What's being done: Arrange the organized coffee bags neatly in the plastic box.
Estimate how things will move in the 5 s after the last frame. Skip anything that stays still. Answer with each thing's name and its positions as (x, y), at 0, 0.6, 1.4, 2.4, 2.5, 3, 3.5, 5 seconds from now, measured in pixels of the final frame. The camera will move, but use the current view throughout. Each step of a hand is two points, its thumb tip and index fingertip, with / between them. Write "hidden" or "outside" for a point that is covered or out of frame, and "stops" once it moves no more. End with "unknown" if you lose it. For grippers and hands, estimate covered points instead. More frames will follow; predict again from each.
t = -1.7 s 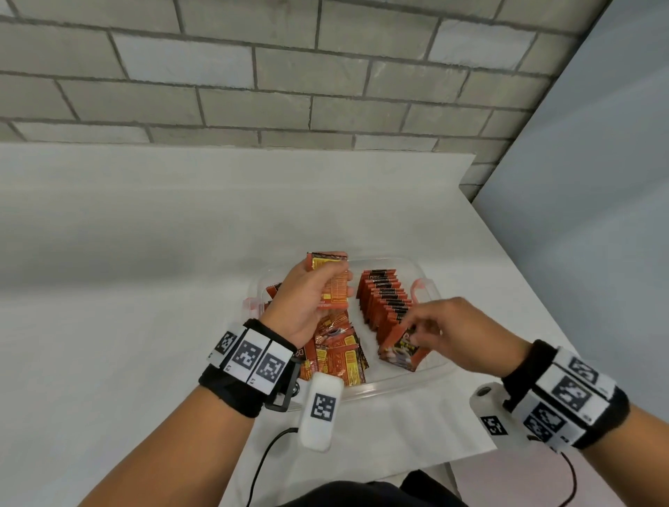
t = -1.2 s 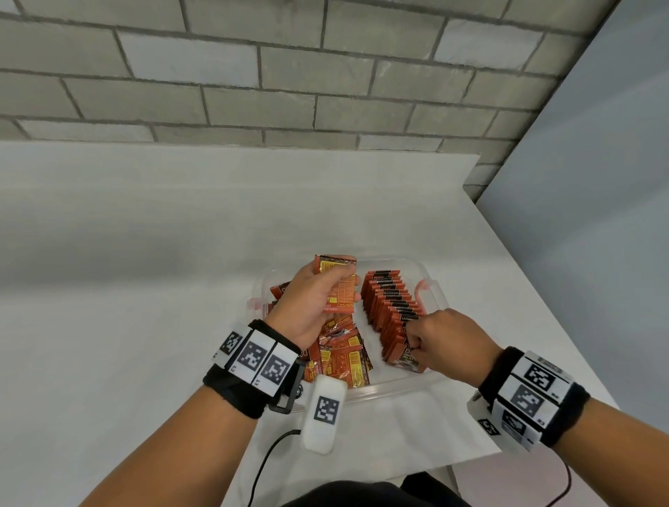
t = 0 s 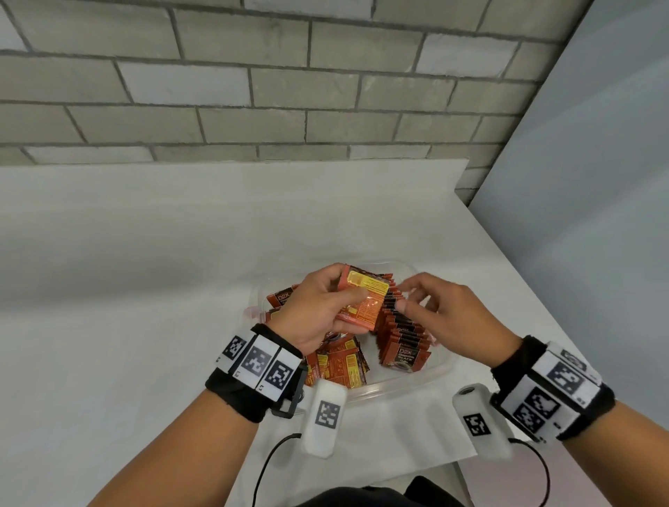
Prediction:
orange and black coffee bag: (363, 298) (373, 282) (404, 356) (403, 360) (402, 361) hidden hidden hidden
left hand: (368, 291)/(369, 284) (368, 283)/(375, 269) (392, 293)/(398, 317) (395, 301)/(390, 320) (395, 300)/(389, 320) (395, 303)/(389, 324) (393, 299)/(402, 319) (388, 295)/(402, 313)
right hand: (395, 302)/(395, 290) (400, 306)/(393, 287) (420, 345)/(417, 345) (413, 352)/(416, 336) (415, 352)/(416, 333) (416, 354)/(418, 339) (416, 323)/(404, 327) (406, 318)/(389, 292)

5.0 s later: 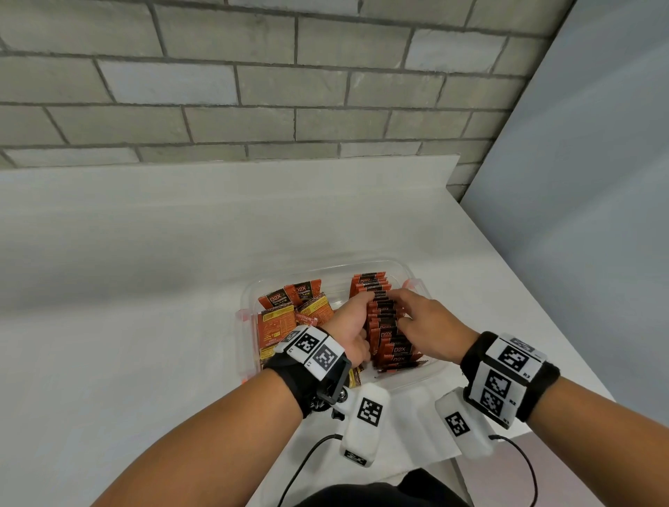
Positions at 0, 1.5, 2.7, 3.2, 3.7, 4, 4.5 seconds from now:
bunch of orange coffee bags: (277, 326) (277, 326) (277, 326) (277, 326) (269, 337) (270, 340) (280, 331)
left hand: (381, 295)/(395, 311) (379, 291)/(391, 309) (361, 275)/(371, 298) (243, 310)/(240, 303) stops
right hand: (399, 316)/(382, 291) (395, 309)/(390, 276) (386, 325)/(376, 321) (292, 317)/(308, 326) (279, 341)/(294, 334) (276, 348)/(283, 341) (288, 334)/(289, 320)

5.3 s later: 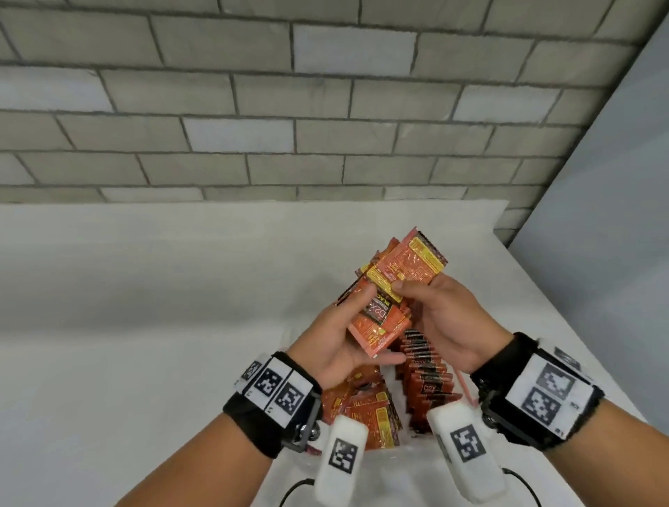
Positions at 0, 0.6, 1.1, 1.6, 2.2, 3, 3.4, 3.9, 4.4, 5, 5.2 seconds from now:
bunch of orange coffee bags: (393, 293) (399, 317) (394, 313) (394, 315) (394, 322) (401, 326) (399, 323) (405, 320) (408, 320) (406, 312) (410, 312)
left hand: (390, 291)/(403, 289) (392, 319)/(398, 293) (381, 316)/(380, 277) (385, 325)/(388, 302) (394, 330)/(390, 304) (373, 308)/(383, 295) (382, 315)/(381, 295) (372, 311)/(376, 298) (398, 339)/(398, 310) (388, 307)/(392, 295) (368, 296)/(390, 296)
right hand: (393, 283)/(379, 277) (394, 315)/(407, 274) (417, 293)/(408, 288) (414, 302)/(407, 294) (406, 321)/(397, 308) (419, 327)/(412, 313) (414, 331)/(408, 310) (429, 320)/(422, 300) (422, 316)/(409, 301) (416, 316)/(408, 307) (421, 315)/(415, 301)

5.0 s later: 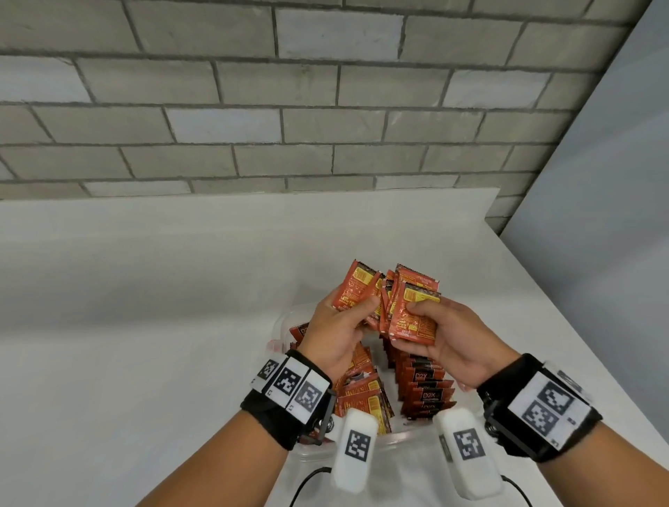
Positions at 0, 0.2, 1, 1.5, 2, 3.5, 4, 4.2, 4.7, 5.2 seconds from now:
bunch of orange coffee bags: (393, 301) (397, 301) (384, 300) (383, 316) (392, 319) (365, 317) (355, 304) (363, 310) (311, 298) (318, 306)
orange and black coffee bag: hidden hidden hidden hidden hidden (402, 296) (386, 307) (394, 318) (437, 359) (430, 403)
left hand: (377, 296)/(381, 285) (358, 286)/(379, 286) (401, 304)/(413, 291) (403, 316)/(408, 311) (415, 301)/(421, 297) (374, 294)/(390, 298) (381, 315)/(388, 284) (387, 319)/(396, 296) (325, 287)/(333, 282) (332, 295)/(339, 291)
right hand: (405, 305)/(398, 296) (410, 304)/(404, 290) (374, 315)/(373, 277) (371, 356)/(370, 255) (371, 367)/(375, 264) (413, 300)/(424, 298) (402, 305)/(402, 289) (394, 310)/(379, 276) (442, 347)/(430, 352) (436, 396)/(419, 403)

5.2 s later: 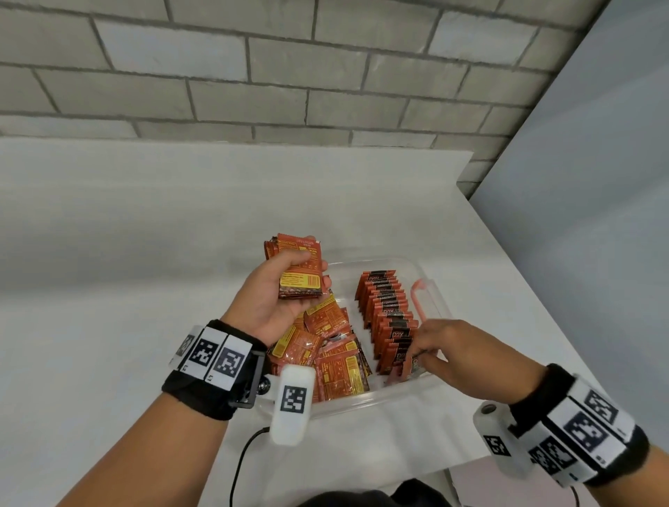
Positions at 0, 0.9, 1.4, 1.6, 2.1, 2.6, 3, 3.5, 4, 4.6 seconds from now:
bunch of orange coffee bags: (297, 267) (303, 270) (323, 278) (337, 285) (332, 271) (363, 268) (368, 268) (352, 261) (354, 265) (356, 267)
orange and black coffee bag: hidden hidden hidden hidden (354, 282) (396, 283) (407, 289) (411, 360) (402, 367) (400, 368)
left hand: (313, 254)/(318, 251) (320, 261)/(324, 259) (337, 275)/(343, 260) (361, 283)/(364, 252) (367, 269)/(373, 257) (397, 286)/(406, 255) (396, 291)/(405, 252) (375, 255)/(376, 246) (377, 258)/(379, 254) (378, 260)/(377, 254)
right hand: (415, 353)/(398, 361) (413, 356)/(410, 360) (401, 331)/(406, 329) (366, 272)/(367, 239) (372, 313)/(376, 302) (404, 302)/(409, 282) (420, 286)/(419, 273) (420, 347)/(401, 353) (408, 360)/(394, 366) (416, 361)/(414, 362)

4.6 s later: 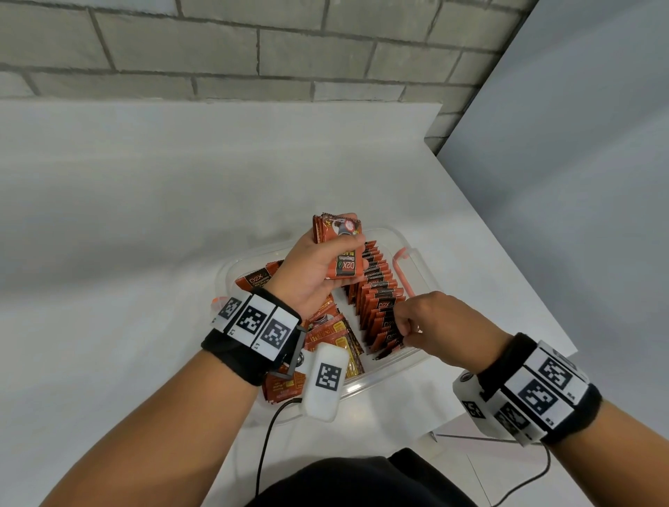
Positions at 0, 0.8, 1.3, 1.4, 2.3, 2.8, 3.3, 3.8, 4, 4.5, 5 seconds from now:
bunch of orange coffee bags: (341, 246) (341, 251) (343, 260) (349, 261) (349, 261) (350, 260) (347, 260) (346, 260) (346, 260) (344, 256) (343, 251)
left hand: (365, 236)/(363, 230) (366, 242)/(363, 236) (363, 261)/(361, 252) (365, 267)/(365, 258) (367, 272)/(359, 262) (368, 271)/(359, 262) (368, 268)/(355, 259) (370, 267)/(354, 256) (366, 268)/(352, 257) (360, 264)/(358, 255) (370, 258)/(363, 251)
right hand: (407, 334)/(406, 337) (408, 343)/(409, 327) (407, 287)/(400, 270) (403, 283)/(398, 264) (393, 279)/(389, 256) (391, 277)/(384, 253) (387, 281)/(381, 251) (385, 282)/(379, 252) (388, 283)/(378, 253) (385, 283)/(379, 251) (387, 279)/(384, 249)

